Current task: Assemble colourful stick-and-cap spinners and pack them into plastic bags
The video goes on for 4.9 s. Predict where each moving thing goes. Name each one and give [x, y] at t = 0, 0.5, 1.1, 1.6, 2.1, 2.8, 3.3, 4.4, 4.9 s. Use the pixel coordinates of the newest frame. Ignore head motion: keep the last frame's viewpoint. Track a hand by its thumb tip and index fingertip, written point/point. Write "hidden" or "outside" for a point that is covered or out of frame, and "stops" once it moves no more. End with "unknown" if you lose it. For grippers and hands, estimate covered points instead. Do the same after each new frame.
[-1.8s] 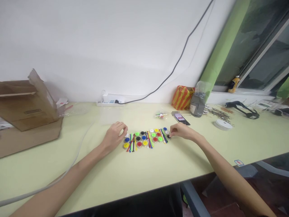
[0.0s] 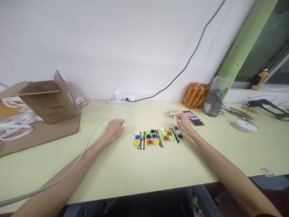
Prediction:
small clear plastic bag: [171, 114] [171, 114] [167, 114] [168, 114] [174, 108] [154, 111] [133, 116] [121, 114] [121, 115]
red, yellow and white spinners: [172, 114] [172, 114] [167, 113] [168, 113] [162, 110] stops
left hand: [120, 127]/[121, 128] [119, 127]/[119, 127] [119, 126]/[120, 126] [120, 125]/[120, 126] [120, 125]/[122, 127] [140, 126]/[146, 123] [136, 122]/[139, 126] [127, 117]/[125, 116] [119, 117]/[116, 112]
right hand: [178, 121]/[181, 121] [181, 119]/[183, 120] [176, 118]/[170, 117] [175, 115]/[175, 119] [180, 105]/[180, 107] [158, 111]/[158, 113] [151, 120]/[151, 116] [154, 123]/[152, 124] [163, 119]/[160, 118]

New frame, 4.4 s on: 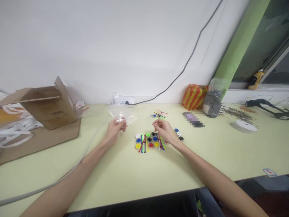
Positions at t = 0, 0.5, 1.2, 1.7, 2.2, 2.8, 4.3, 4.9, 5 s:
black arrow stick: hidden hidden hidden [157, 113] [156, 110] [143, 126] [155, 122] [144, 126] [144, 127]
black round cap: hidden hidden hidden hidden [158, 110] [140, 129] [132, 135] stops
left hand: [127, 120]/[125, 120] [120, 121]/[116, 115] [123, 124]/[123, 121] [122, 124]/[121, 118] [132, 125]/[135, 118] [141, 132]/[141, 135] [135, 138]/[135, 137] [140, 132]/[142, 133] [141, 133]/[143, 135]
right hand: [154, 126]/[153, 126] [164, 121]/[160, 121] [175, 114]/[172, 110] [163, 115]/[161, 115] [158, 112]/[157, 112] [142, 129]/[144, 130] [153, 118]/[155, 121] [143, 128]/[145, 132] [143, 129]/[144, 132]

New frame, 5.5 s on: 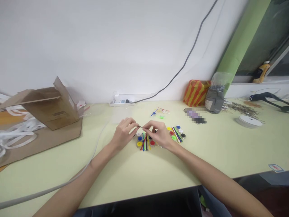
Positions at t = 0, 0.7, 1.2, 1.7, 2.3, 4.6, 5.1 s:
black arrow stick: [140, 127] [122, 128] [119, 133] [122, 136] [129, 142] [129, 145] [129, 145]
left hand: [138, 127]/[139, 128] [119, 128]/[123, 131] [121, 131]/[116, 135] [124, 135]/[118, 137] [127, 141]/[122, 141] [127, 128]/[123, 135] [127, 124]/[126, 130]
right hand: [143, 129]/[143, 131] [149, 128]/[143, 130] [150, 128]/[144, 130] [150, 128]/[144, 130] [150, 128]/[145, 131] [162, 121]/[157, 118] [157, 115]/[154, 113]

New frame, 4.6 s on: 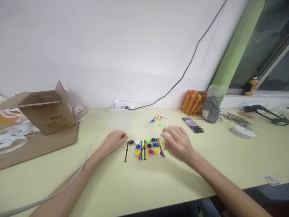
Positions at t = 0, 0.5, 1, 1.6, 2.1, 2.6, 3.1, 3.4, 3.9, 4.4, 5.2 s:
green arrow stick: [161, 125] [158, 121] [143, 133] [156, 123] [160, 122] [158, 123] [151, 130] [142, 140] [117, 148] [121, 148] [122, 151]
green round cap: [160, 125] [158, 122] [141, 131] [135, 133] [131, 145] [132, 148] stops
left hand: [126, 136]/[122, 142] [126, 131]/[124, 137] [141, 138]/[142, 136] [137, 135]/[137, 133] [132, 147]/[135, 145] [134, 150]/[136, 148] [134, 147]/[137, 143] [138, 149]/[134, 155] [117, 147]/[106, 152] [124, 147]/[124, 150] [123, 149]/[122, 151]
right hand: [162, 130]/[157, 127] [156, 123]/[153, 121] [142, 135]/[142, 135] [154, 124]/[157, 128] [158, 122]/[159, 125] [157, 123]/[158, 126] [148, 131]/[150, 134] [139, 143]/[140, 144] [149, 132]/[147, 133] [150, 133]/[147, 133] [149, 135]/[146, 136]

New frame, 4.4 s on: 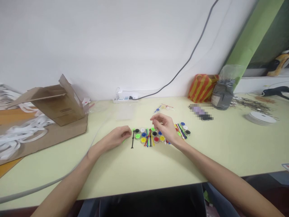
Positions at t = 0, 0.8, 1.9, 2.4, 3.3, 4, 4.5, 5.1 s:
green arrow stick: [126, 136] [128, 138] [130, 140] stops
blue arrow stick: [157, 110] [157, 110] [157, 110] [157, 110] [154, 108] [143, 125] [148, 124] [150, 122]
blue round cap: [158, 110] [158, 110] [158, 110] [158, 110] [156, 108] [140, 129] [134, 127] [136, 131]
left hand: [130, 135]/[130, 137] [128, 137]/[128, 139] [132, 137]/[131, 139] [132, 136]/[132, 139] [130, 130]/[132, 134] [141, 133]/[141, 130] [136, 131]/[135, 127] [138, 135]/[137, 130]
right hand: [153, 121]/[151, 121] [153, 122]/[150, 124] [153, 124]/[148, 126] [153, 124]/[149, 125] [156, 108]/[155, 110] [140, 129]/[143, 130] [146, 126]/[149, 127] [148, 122]/[151, 123]

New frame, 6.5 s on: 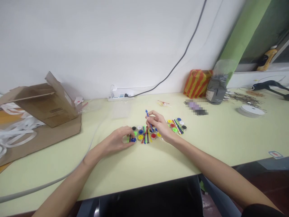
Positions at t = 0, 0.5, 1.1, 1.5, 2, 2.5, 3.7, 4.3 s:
blue arrow stick: [148, 118] [148, 118] [147, 119] [141, 126] [120, 134] [121, 136] [126, 138] [126, 138]
left hand: [134, 141]/[134, 140] [136, 140]/[135, 140] [137, 139]/[137, 137] [137, 135]/[137, 139] [117, 135]/[110, 138] [123, 134]/[117, 137] [128, 135]/[122, 139] [128, 135]/[122, 139]
right hand: [146, 117]/[148, 119] [146, 118]/[148, 119] [144, 119]/[146, 122] [139, 127]/[140, 129] [145, 122]/[144, 120] [145, 122]/[144, 122] [145, 125]/[143, 125] [145, 125]/[143, 125]

